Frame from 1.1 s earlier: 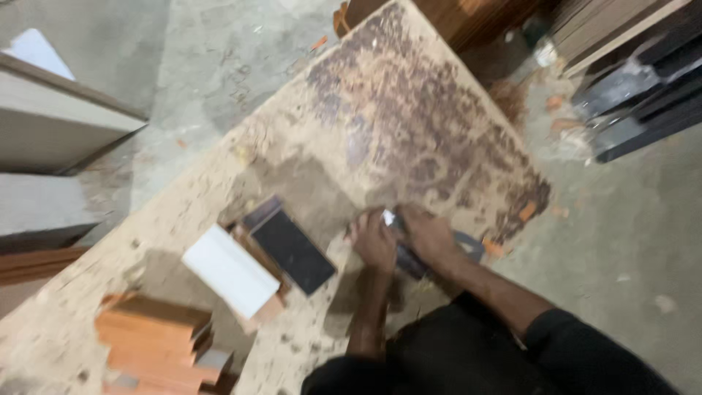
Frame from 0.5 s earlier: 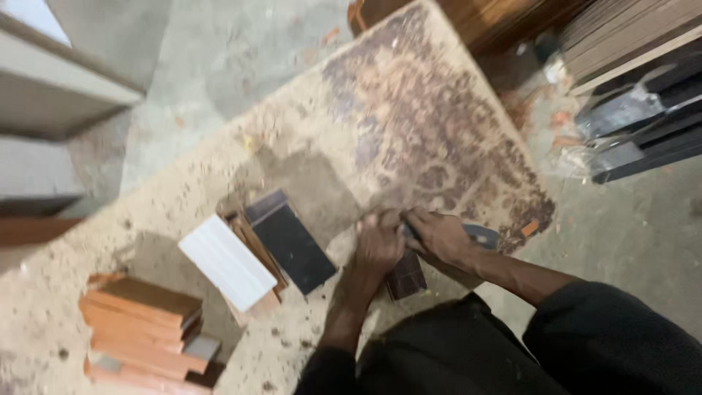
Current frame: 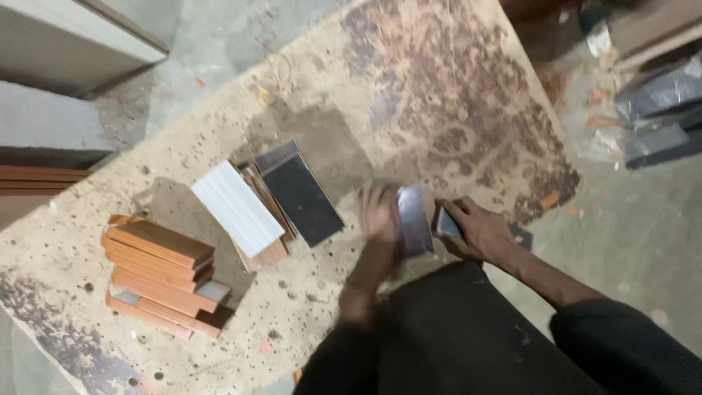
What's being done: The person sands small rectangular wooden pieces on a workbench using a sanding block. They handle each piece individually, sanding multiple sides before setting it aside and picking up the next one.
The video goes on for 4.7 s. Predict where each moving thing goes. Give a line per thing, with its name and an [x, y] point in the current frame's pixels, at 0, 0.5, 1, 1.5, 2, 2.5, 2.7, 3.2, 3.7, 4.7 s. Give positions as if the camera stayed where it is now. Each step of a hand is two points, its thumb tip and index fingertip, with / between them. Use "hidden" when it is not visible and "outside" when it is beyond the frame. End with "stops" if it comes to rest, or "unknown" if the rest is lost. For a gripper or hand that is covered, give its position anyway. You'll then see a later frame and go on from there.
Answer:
dark glossy wooden piece: [410, 222] [410, 215] [399, 219] [399, 199] [404, 212] [410, 207] [416, 201] [420, 206] [456, 253] [299, 204]
flat dark metal sanding tool: [480, 230] [494, 249] [469, 227] [470, 192] [487, 202] [455, 202] [461, 191] [480, 183] [483, 274] [428, 262]
left hand: [394, 190]/[394, 176] [442, 191]/[434, 176] [423, 194]/[427, 177] [424, 191]/[421, 178] [404, 206]/[389, 192] [408, 169]/[414, 156] [408, 176]/[413, 158] [421, 202]/[389, 168] [452, 290]/[442, 272] [154, 314]/[157, 311]
right hand: [438, 234]/[437, 196] [451, 238]/[466, 212] [430, 211]/[443, 184] [428, 196]/[434, 172] [438, 221]/[431, 192] [417, 193]/[432, 172] [422, 188]/[433, 166] [448, 172]/[460, 150] [470, 244]/[460, 257] [393, 247]/[395, 217]

